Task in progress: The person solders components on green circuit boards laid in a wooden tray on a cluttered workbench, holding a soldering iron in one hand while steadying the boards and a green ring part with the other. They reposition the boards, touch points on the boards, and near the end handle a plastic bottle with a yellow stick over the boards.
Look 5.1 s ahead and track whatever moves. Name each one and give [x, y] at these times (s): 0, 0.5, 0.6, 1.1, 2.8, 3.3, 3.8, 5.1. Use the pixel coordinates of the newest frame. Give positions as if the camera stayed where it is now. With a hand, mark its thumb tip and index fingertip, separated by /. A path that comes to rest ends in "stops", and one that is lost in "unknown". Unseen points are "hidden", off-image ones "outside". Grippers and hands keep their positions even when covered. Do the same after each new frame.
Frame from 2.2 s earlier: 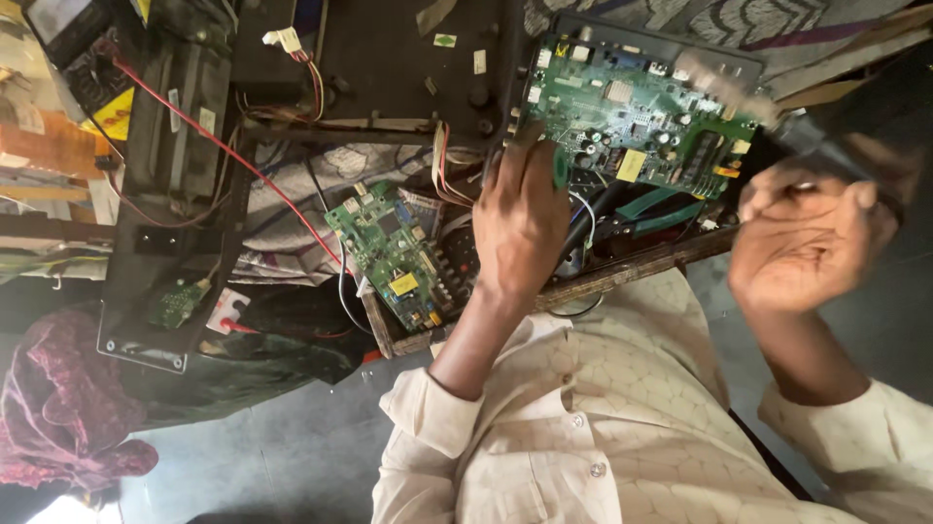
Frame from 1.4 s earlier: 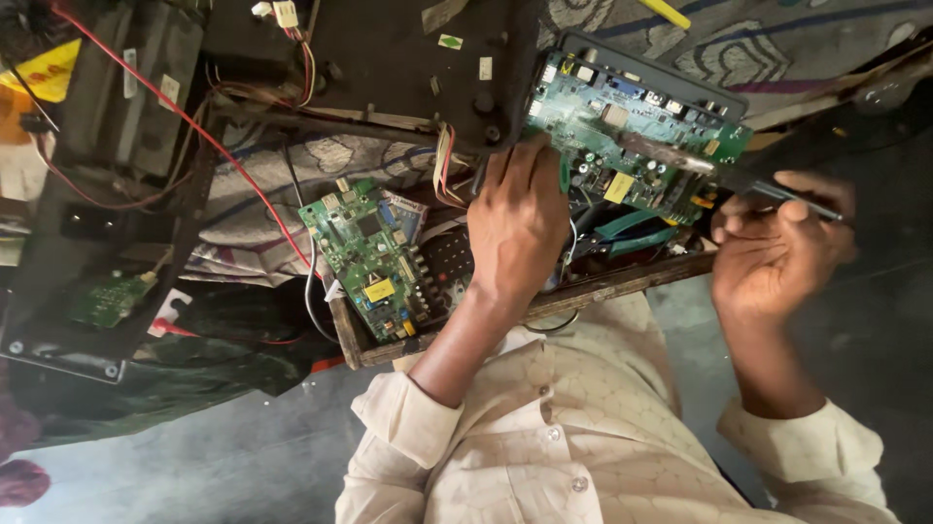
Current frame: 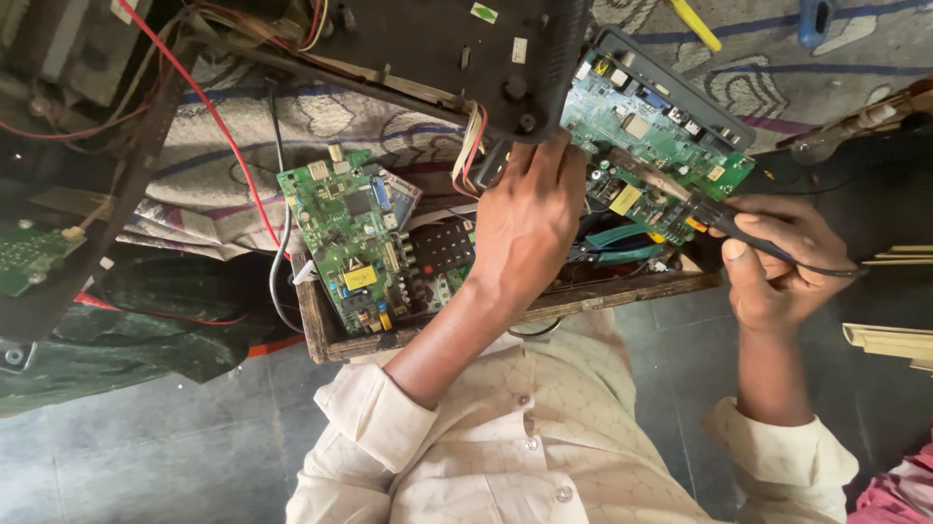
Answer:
soldering iron: [707, 213] [695, 228] [685, 231] [676, 239] hidden hidden hidden hidden
green solder spool: hidden hidden hidden [529, 184] [516, 278] [491, 290] [499, 291] hidden
left hand: [564, 183]/[573, 158] [560, 182]/[569, 160] [558, 182]/[567, 156] [545, 184]/[548, 161] [550, 265]/[551, 241] [522, 278]/[517, 260] [542, 272]/[535, 255] [603, 285]/[565, 194]
right hand: [732, 240]/[745, 222] [714, 257]/[735, 232] [701, 253]/[720, 232] [683, 270]/[705, 249] outside unknown

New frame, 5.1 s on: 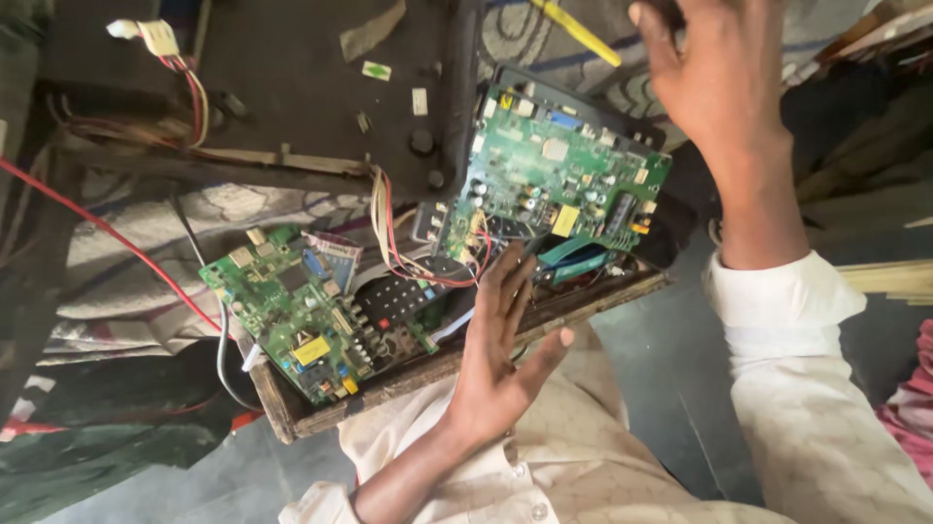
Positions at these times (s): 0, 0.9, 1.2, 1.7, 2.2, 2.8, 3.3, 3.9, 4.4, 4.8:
green circuit board with black bracket: [561, 172] [580, 176] [632, 226] [630, 297] [617, 311] [612, 321] [600, 336] [584, 322] [578, 322] [578, 360]
left hand: [565, 340]/[511, 250] [592, 352]/[529, 238] [590, 392]/[549, 266] [566, 457]/[514, 342] [557, 462]/[500, 353] [554, 463]/[493, 352] [549, 449]/[499, 361] [546, 461]/[491, 357] [548, 467]/[480, 357] [534, 468]/[510, 391]
right hand: [646, 17]/outside [632, 162]/[649, 111] [700, 281]/[731, 233] [693, 378]/[722, 324] [674, 394]/[708, 340] [671, 404]/[717, 350] [637, 372]/[695, 307] [579, 298]/[666, 287] [623, 300]/[680, 288] [630, 395]/[637, 346]

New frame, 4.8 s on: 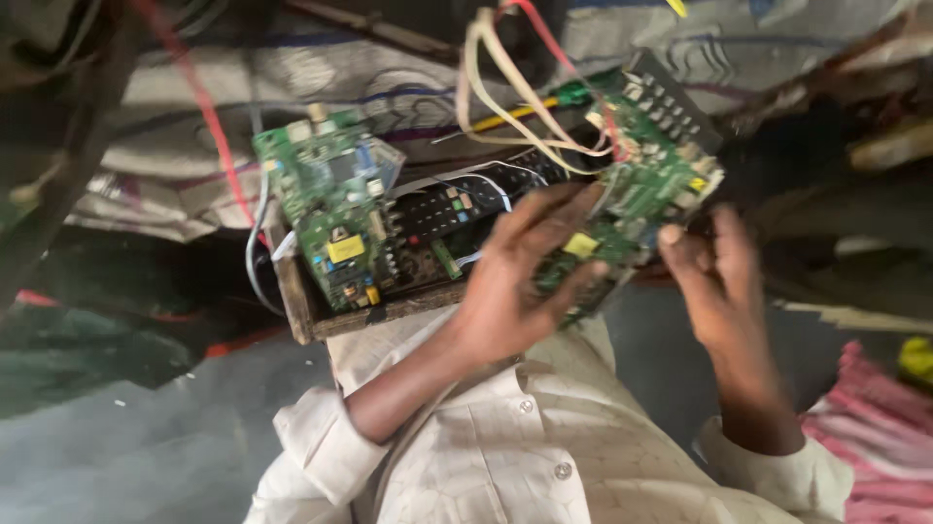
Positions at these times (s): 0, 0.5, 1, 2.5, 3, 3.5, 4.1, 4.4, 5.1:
green circuit board with black bracket: [630, 204] [587, 233] [628, 210] [620, 247] stops
yellow toothbrush: [676, 7] [676, 7] [676, 7] hidden hidden [786, 176] [577, 319] [593, 309] [605, 231]
black smartphone: hidden [742, 139] [717, 139] [677, 170] stops
orange plastic bottle: hidden hidden hidden hidden hidden hidden [692, 382] [690, 373] [670, 307]
black bottle cap: hidden hidden hidden hidden hidden hidden [706, 436] [726, 399] hidden
left hand: [593, 272]/[592, 189] [580, 196]/[598, 167] [573, 186]/[577, 171] unknown
right hand: [671, 237]/[676, 206] [616, 294]/[608, 306] [698, 186]/[751, 117] unknown

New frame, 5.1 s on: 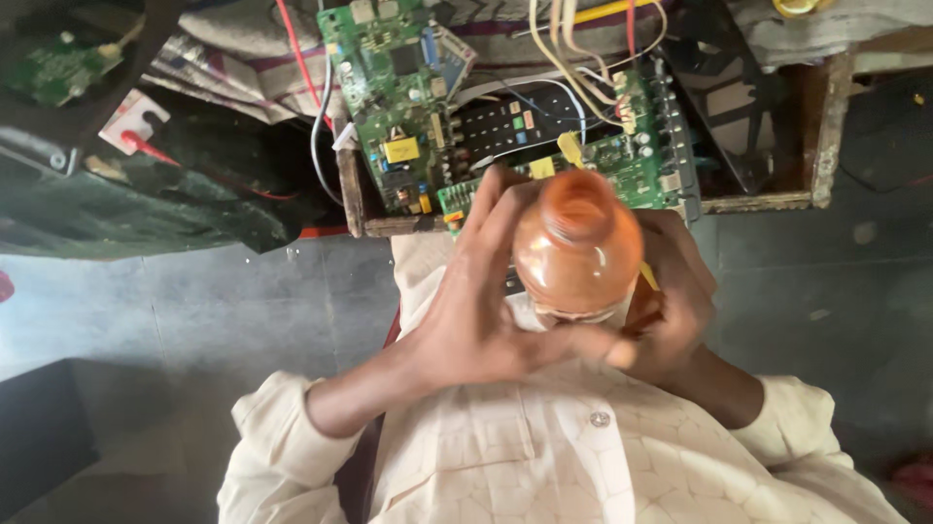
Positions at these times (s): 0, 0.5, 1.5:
yellow toothbrush: [580, 163] [825, 242] [657, 216]
orange plastic bottle: [577, 255] [486, 237] [442, 235]
left hand: [605, 353]/[564, 182] [477, 268]/[472, 166] [462, 226]/[476, 180]
right hand: [556, 312]/[612, 222] [926, 280]/[845, 270] [652, 229]/[675, 208]

